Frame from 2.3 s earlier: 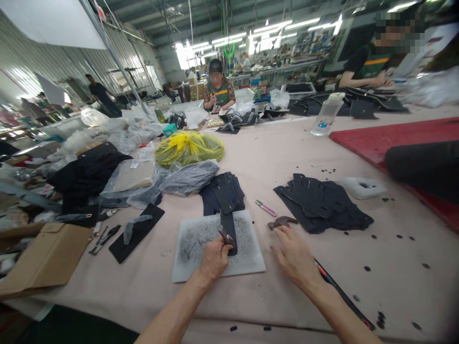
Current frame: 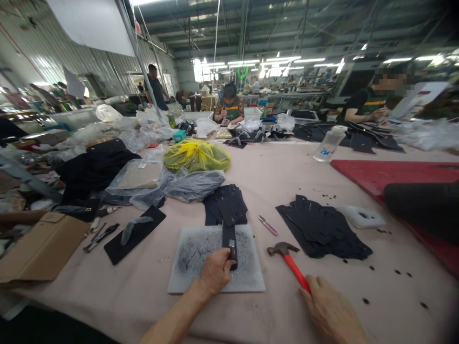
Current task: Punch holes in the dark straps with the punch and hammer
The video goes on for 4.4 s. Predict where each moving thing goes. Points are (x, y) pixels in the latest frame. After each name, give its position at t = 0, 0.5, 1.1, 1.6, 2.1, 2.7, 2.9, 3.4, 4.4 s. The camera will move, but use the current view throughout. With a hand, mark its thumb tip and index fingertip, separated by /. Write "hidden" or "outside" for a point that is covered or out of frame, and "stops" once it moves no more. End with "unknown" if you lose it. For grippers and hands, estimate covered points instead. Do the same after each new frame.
metal hole punch: (232, 252) (209, 239) (202, 242) (209, 247) (220, 251) (224, 253) (224, 253) (227, 253) (234, 258)
red and black claw hammer: (301, 278) (308, 288) (308, 288) (308, 288) (308, 288) (308, 288) (308, 288) (308, 288) (286, 269)
left hand: (230, 260)/(234, 262) (220, 246)/(223, 245) (210, 246)/(215, 245) (217, 254)/(222, 251) (228, 257)/(233, 255) (229, 258)/(235, 254) (229, 258)/(235, 255) (230, 259)/(236, 256) (230, 261)/(233, 264)
right hand: (300, 285)/(300, 286) (238, 269)/(229, 248) (235, 254)/(237, 236) (241, 258)/(237, 242) (243, 261)/(237, 242) unknown

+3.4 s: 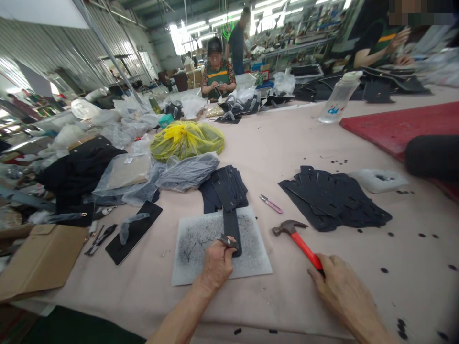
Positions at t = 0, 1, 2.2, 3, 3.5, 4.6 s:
metal hole punch: (227, 241) (234, 245) (235, 243) (201, 240) (186, 248) (175, 249)
red and black claw hammer: (318, 264) (290, 258) (303, 255) (316, 270) stops
dark fabric strap: (232, 229) (227, 230) (226, 226) (228, 234) (229, 245) (245, 237)
left hand: (230, 247)/(236, 243) (230, 249)/(234, 251) (231, 250)/(233, 253) (213, 243)/(217, 240) (197, 250)/(202, 248) (185, 251)/(191, 250)
right hand: (312, 263)/(314, 258) (287, 276)/(298, 287) (303, 282)/(313, 286) (229, 239)/(223, 248) (227, 245)/(230, 240) (242, 240)/(243, 238)

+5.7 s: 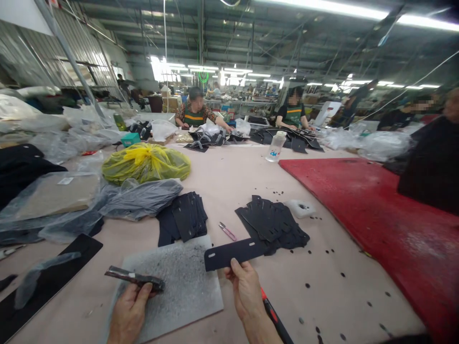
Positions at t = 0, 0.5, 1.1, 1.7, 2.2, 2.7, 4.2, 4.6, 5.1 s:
metal hole punch: (135, 278) (136, 278) (136, 281) (138, 281) (125, 285) (107, 310) outside outside outside
dark fabric strap: (235, 253) (263, 224) (263, 215) hidden hidden hidden hidden hidden hidden
dark fabric strap: hidden hidden hidden (188, 215) (201, 280) (180, 293) stops
pink thread snips: (228, 232) (228, 232) (228, 232) (228, 232) (228, 232) (228, 232) outside outside outside
left hand: (153, 284)/(152, 282) (152, 284)/(153, 283) (150, 283)/(155, 284) (149, 284)/(153, 284) (138, 284)/(144, 284) (113, 302)/(121, 303) outside outside outside
right hand: (232, 258)/(230, 259) (265, 219)/(268, 222) (249, 225)/(249, 220) (186, 230)/(182, 231) (195, 313)/(202, 319) (164, 327)/(166, 329) outside outside outside

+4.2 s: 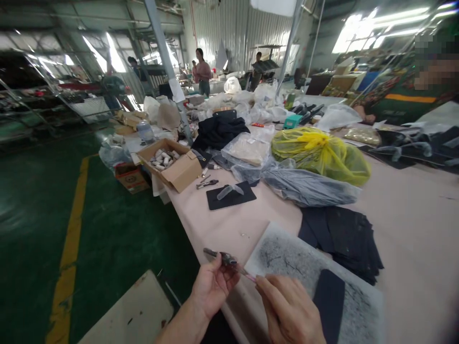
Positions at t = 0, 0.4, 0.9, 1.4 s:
metal hole punch: (222, 258) (212, 258) (206, 258) (198, 260)
pink thread snips: (249, 276) (233, 272) (226, 268) (215, 272)
left hand: (222, 253)/(229, 258) (211, 254)/(218, 257) (206, 254)/(213, 257) (199, 258)/(206, 256)
right hand: (270, 293)/(256, 283) (250, 284)/(238, 275) (239, 281)/(229, 272) (227, 285)/(216, 276)

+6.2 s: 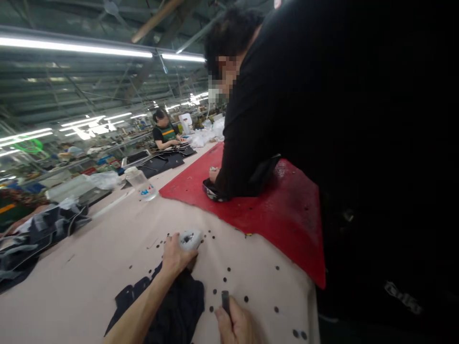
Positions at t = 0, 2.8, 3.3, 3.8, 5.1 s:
metal hole punch: (226, 304) hidden (227, 316) outside (206, 249)
white wax block: (189, 240) (273, 273) (216, 253) (212, 263) (195, 269)
left hand: (193, 249)/(181, 235) (262, 298)/(248, 250) (219, 271)/(202, 239) (218, 281)/(206, 248) (216, 280)/(198, 253)

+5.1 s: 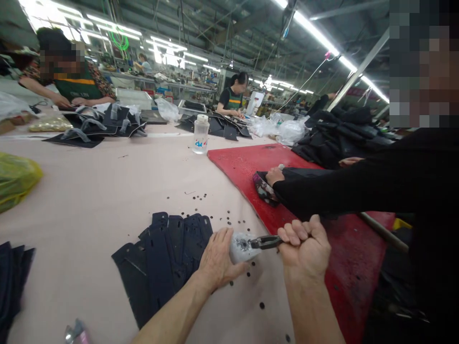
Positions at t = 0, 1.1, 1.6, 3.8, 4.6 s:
metal hole punch: (271, 242) (290, 273) (301, 284) (280, 238) (275, 288)
white wax block: (243, 247) (256, 247) (257, 251) (252, 247) (261, 252)
left hand: (247, 265)/(238, 230) (245, 243)/(245, 247) (247, 244)/(247, 245) (214, 316)/(222, 318) (251, 247)/(250, 245)
right hand: (310, 214)/(312, 237) (332, 250)/(332, 275) (342, 264)/(342, 289) (302, 211)/(301, 232) (296, 257)/(292, 278)

